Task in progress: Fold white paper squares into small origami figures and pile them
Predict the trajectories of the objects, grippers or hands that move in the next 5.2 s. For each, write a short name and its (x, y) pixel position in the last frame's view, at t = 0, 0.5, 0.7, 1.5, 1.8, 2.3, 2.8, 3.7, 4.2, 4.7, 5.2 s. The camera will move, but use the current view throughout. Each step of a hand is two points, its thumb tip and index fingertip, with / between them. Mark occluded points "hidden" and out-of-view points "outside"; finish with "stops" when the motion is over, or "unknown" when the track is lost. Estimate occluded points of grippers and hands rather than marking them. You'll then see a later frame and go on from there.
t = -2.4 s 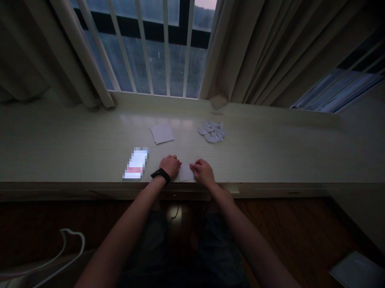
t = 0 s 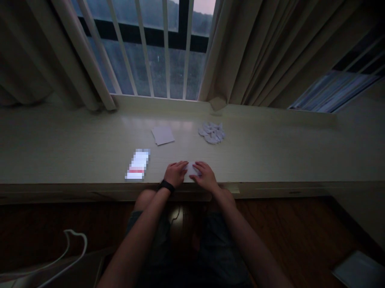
left hand: (186, 170)/(189, 163) (183, 169)/(187, 164) (183, 167)/(186, 165) (181, 162)/(181, 156) (185, 164)/(184, 158) (184, 168)/(184, 164) (186, 170)/(186, 166) (190, 173)/(194, 166) (190, 169)/(191, 159) (185, 162)/(185, 161) (183, 161)/(183, 160)
right hand: (192, 176)/(192, 166) (190, 178)/(190, 168) (190, 177)/(191, 170) (198, 171)/(197, 171) (196, 167)/(197, 171) (203, 167)/(204, 168) (198, 167)/(201, 165) (201, 173)/(196, 164) (205, 166)/(202, 159) (208, 150)/(197, 156) (188, 171)/(188, 169)

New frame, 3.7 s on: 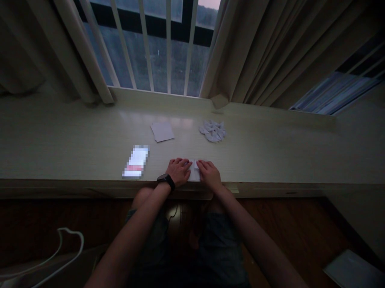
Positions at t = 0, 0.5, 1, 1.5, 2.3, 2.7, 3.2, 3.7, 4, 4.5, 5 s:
white paper square: (194, 170) (195, 170) (193, 169) (187, 171) (181, 166) (186, 167) (191, 172) (198, 171) (197, 172) (194, 163) (192, 163)
left hand: (191, 171)/(194, 164) (190, 167)/(191, 157) (185, 160)/(185, 159) (183, 159)/(183, 158) (177, 154)/(175, 156) (182, 158)/(182, 157) (186, 166)/(185, 168) (189, 165)/(188, 166) (190, 168)/(188, 168) (188, 162)/(187, 163) (186, 163)/(185, 160)
right hand: (202, 172)/(196, 162) (206, 164)/(203, 158) (210, 149)/(198, 154) (188, 169)/(188, 167) (202, 167)/(200, 167) (192, 161)/(192, 163) (196, 161)/(196, 164) (203, 159)/(203, 161) (198, 160)/(199, 161) (196, 161)/(195, 162) (197, 165)/(194, 161)

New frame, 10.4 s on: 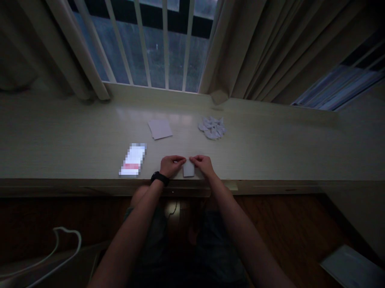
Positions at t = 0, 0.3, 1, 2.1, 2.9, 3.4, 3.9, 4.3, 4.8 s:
white paper square: (188, 168) (188, 167) (186, 167) (186, 172) (187, 169) (189, 172) (193, 172) (189, 171) (185, 177)
left hand: (185, 160)/(184, 159) (185, 160)/(184, 159) (183, 159)/(182, 158) (184, 161)/(182, 165) (185, 162)/(186, 161) (185, 170)/(185, 171) (177, 172)/(178, 173) (184, 166)/(184, 168) (182, 167)/(180, 170)
right hand: (190, 158)/(191, 162) (191, 158)/(192, 162) (190, 160)/(191, 164) (186, 165)/(185, 167) (191, 163)/(191, 167) (192, 165)/(193, 169) (198, 164)/(198, 168) (195, 165)/(194, 167) (193, 172)/(191, 175)

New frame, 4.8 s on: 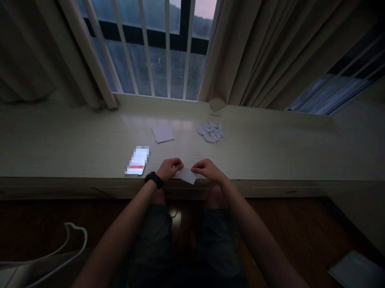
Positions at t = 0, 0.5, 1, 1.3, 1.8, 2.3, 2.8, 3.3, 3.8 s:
white paper square: (186, 174) (187, 165) (186, 165) (187, 166) (190, 165) (189, 165) (188, 167) (186, 164) (181, 164)
left hand: (183, 165)/(182, 168) (183, 165)/(183, 165) (188, 171)/(184, 164) (187, 173)/(184, 165) (185, 170)/(182, 163) (188, 171)/(185, 165) (184, 172)/(182, 168) (185, 167)/(184, 164) (185, 159)/(182, 157)
right hand: (193, 170)/(192, 173) (197, 158)/(193, 159) (188, 171)/(191, 163) (190, 172)/(191, 161) (194, 169)/(196, 158) (191, 171)/(192, 159) (198, 171)/(196, 161) (191, 162)/(188, 163) (182, 167)/(182, 163)

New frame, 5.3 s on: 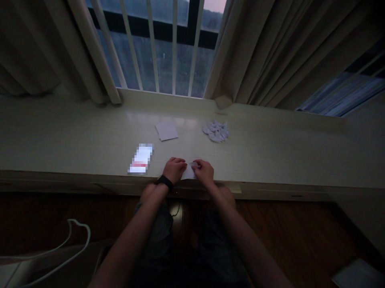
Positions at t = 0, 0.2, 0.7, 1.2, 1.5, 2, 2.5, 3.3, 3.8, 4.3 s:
right hand: (194, 166)/(194, 162) (194, 166)/(193, 162) (196, 173)/(189, 167) (196, 175)/(189, 168) (196, 175)/(188, 169) stops

